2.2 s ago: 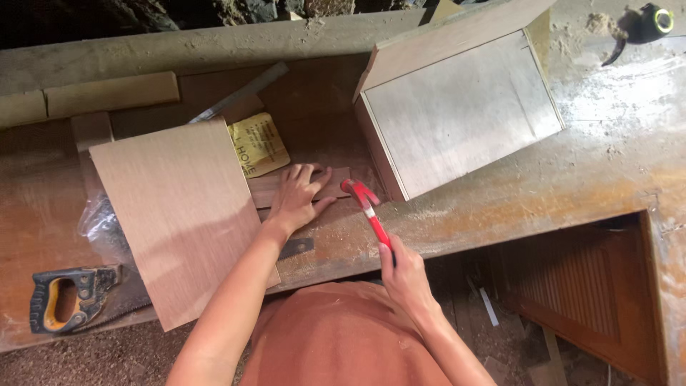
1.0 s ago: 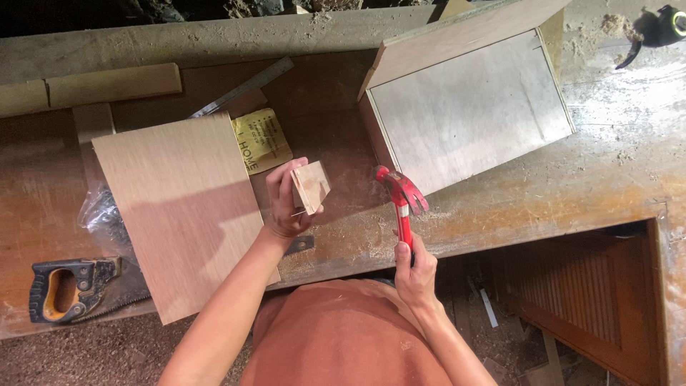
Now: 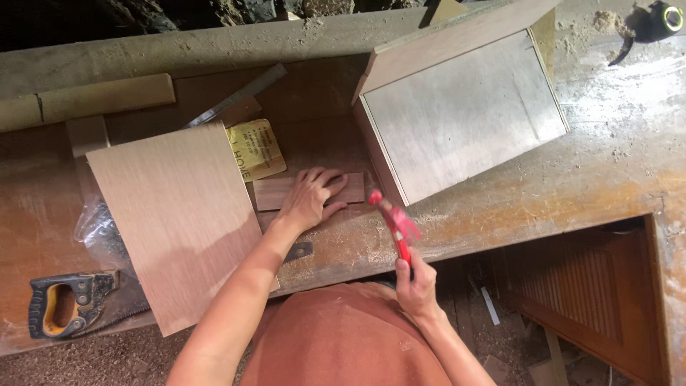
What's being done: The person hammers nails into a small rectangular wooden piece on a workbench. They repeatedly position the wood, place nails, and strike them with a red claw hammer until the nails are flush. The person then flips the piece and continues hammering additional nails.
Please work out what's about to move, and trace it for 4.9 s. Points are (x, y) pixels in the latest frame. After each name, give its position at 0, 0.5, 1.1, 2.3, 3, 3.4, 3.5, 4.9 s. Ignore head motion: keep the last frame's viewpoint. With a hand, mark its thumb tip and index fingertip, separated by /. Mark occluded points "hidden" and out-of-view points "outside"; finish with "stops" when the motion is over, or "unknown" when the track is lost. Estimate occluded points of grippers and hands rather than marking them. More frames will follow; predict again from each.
red claw hammer: (399, 238) (379, 230) (411, 222) (320, 213) (362, 274) stops
small rectangular wooden piece: (309, 191) (310, 192) (329, 185) (187, 249) (45, 223) (131, 158) (167, 179) (221, 230)
plywood panel: (180, 223) (180, 223) (180, 223) (180, 223) (206, 233) (219, 257) (224, 259) (277, 270)
left hand: (344, 206)/(343, 179) (344, 208)/(346, 181) (333, 205)/(327, 174) (143, 223)/(192, 210) outside/(62, 180) (144, 192)/(146, 137) (189, 209)/(195, 155) (312, 245)/(311, 183)
right hand: (399, 256)/(399, 249) (389, 255)/(394, 247) (406, 246)/(402, 238) (318, 216)/(325, 188) (283, 187)/(282, 189) (320, 235)/(321, 222) (326, 236)/(326, 222) (343, 223)/(345, 212)

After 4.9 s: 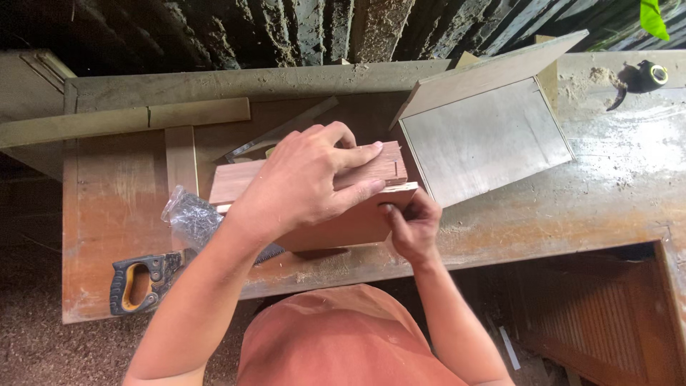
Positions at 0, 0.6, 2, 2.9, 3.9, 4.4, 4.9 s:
small rectangular wooden piece: (311, 175) (325, 173) (341, 182) (344, 178) (342, 187) (342, 191) (338, 191)
plywood panel: (338, 225) (342, 227) (352, 229) (349, 227) (350, 224) (350, 227) (355, 226)
left hand: (377, 186)/(376, 146) (396, 193)/(398, 145) (419, 207)/(417, 157) (378, 206)/(390, 159) (375, 218)/(389, 165) (380, 218)/(380, 172) (398, 215)/(417, 163)
right hand: (384, 204)/(386, 195) (391, 204)/(394, 195) (434, 202)/(433, 178) (433, 202)/(437, 177) (422, 215)/(437, 185) (422, 218)/(437, 189) (437, 209)/(442, 193)

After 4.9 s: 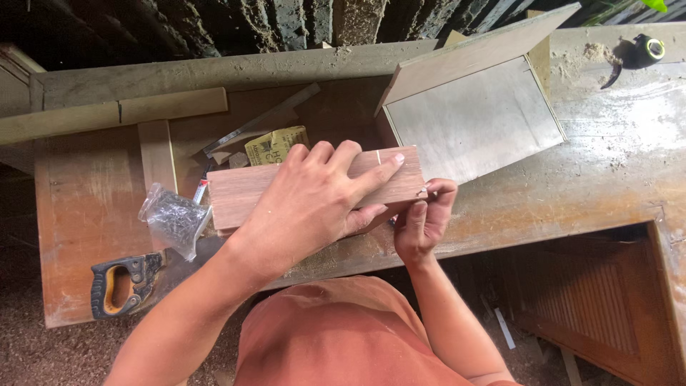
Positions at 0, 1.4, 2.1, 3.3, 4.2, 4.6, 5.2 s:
red claw hammer: (393, 220) (393, 220) (393, 220) (498, 167) (517, 216) (501, 219) (545, 212)
plywood panel: (332, 225) (333, 226) (389, 211) stops
right hand: (422, 202)/(428, 184) (419, 211)/(420, 189) (441, 187)/(420, 190) (492, 206)/(478, 195) (535, 249)/(545, 228) (533, 252)/(543, 232) (572, 255)/(585, 234)

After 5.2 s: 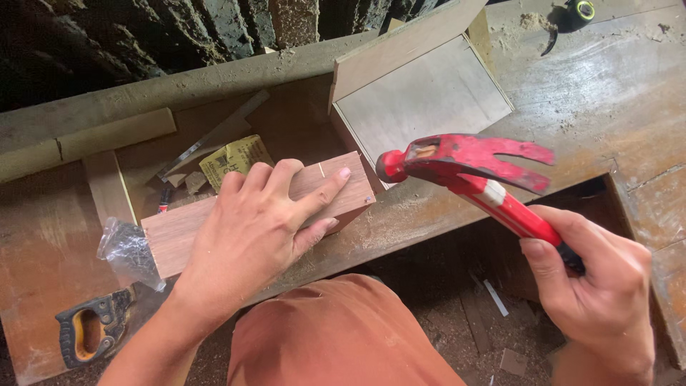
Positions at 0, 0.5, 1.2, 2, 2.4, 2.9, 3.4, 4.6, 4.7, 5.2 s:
red claw hammer: (493, 195) (514, 203) (431, 213) (585, 205) (553, 175) (554, 200) (580, 212) (558, 212) (435, 222) (425, 229)
small rectangular wooden piece: (259, 213) (258, 212) (253, 216) (248, 212) (250, 217) (255, 222) stops
plywood panel: (346, 219) (344, 217) (340, 219) (332, 217) (334, 217) (339, 220) stops
right hand: (524, 231)/(532, 209) (553, 238)/(564, 216) (503, 234)/(516, 217) (555, 246)/(574, 229) (571, 226)/(573, 203) (537, 247)/(556, 227) (526, 247)/(550, 231) (520, 250)/(542, 237) (492, 256)/(508, 243) (466, 256)/(490, 254)

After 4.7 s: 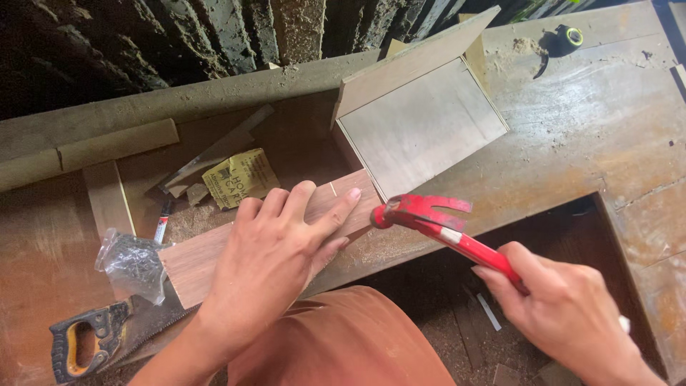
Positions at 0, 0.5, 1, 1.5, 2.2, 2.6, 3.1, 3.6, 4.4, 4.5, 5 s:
red claw hammer: (452, 237) (442, 243) (411, 176) (418, 186) (423, 190) (438, 178) (489, 175) (487, 194) (493, 182) stops
small rectangular wooden piece: (272, 237) (274, 235) (282, 243) (280, 245) (279, 242) (281, 234) (317, 211) (326, 219) (339, 209) stops
plywood panel: (356, 235) (352, 236) (359, 244) (358, 249) (356, 255) (344, 249) (328, 242) (313, 253) (330, 242) (327, 243) (310, 249)
left hand: (342, 241)/(357, 188) (340, 239)/(354, 187) (349, 250)/(353, 190) (344, 258)/(350, 200) (346, 261)/(354, 200) (327, 263)/(329, 198) (308, 256)/(311, 201) (288, 260)/(208, 181) (273, 244)/(281, 237) (273, 235)/(283, 233) (278, 243)/(280, 232)
right hand: (499, 270)/(515, 257) (474, 270)/(497, 268) (377, 236)/(381, 218) (378, 240)/(379, 224) (376, 247)/(378, 229) (378, 233)/(384, 219) (412, 218)/(419, 209) (418, 236)/(427, 224) (435, 222)/(433, 216) (434, 219)/(437, 215) (436, 222)/(441, 216)

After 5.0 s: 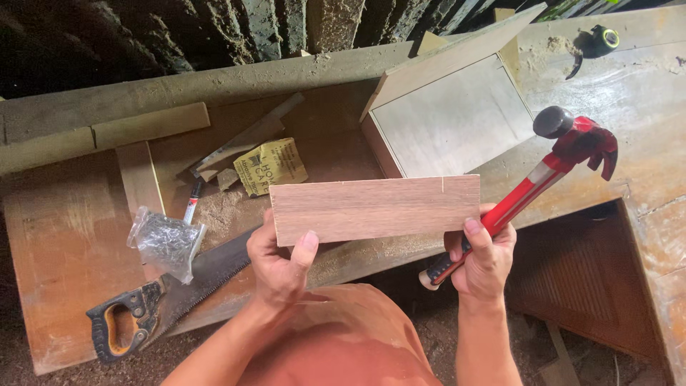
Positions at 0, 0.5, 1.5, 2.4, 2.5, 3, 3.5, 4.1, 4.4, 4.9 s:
red claw hammer: (536, 180) (539, 176) (391, 214) (412, 198) (415, 194) (414, 192) (412, 195) stops
small rectangular wooden piece: (375, 209) (378, 211) (384, 212) (396, 205) (395, 205) stops
plywood panel: (343, 244) (341, 246) (337, 248) (316, 241) stops
clear plastic bag of nails: (166, 242) (166, 242) (166, 242) (166, 246) (176, 245) (216, 233) (216, 233) (225, 224) (221, 223) (219, 225)
left hand: (313, 237)/(314, 226) (312, 238)/(312, 220) (323, 237)/(319, 218) (156, 257)/(141, 249) (158, 256)/(153, 246) (206, 245)/(200, 239) (207, 245)/(202, 244) (219, 238)/(210, 237) (212, 241)/(209, 245) (204, 245)/(201, 244)
right hand: (471, 222)/(475, 217) (472, 221)/(477, 212) (371, 244)/(384, 219) (384, 235)/(398, 228) (385, 234)/(398, 223) (385, 232)/(397, 219) (382, 234)/(396, 227) (381, 232)/(394, 220) (380, 232)/(392, 220) (380, 234)/(393, 230)

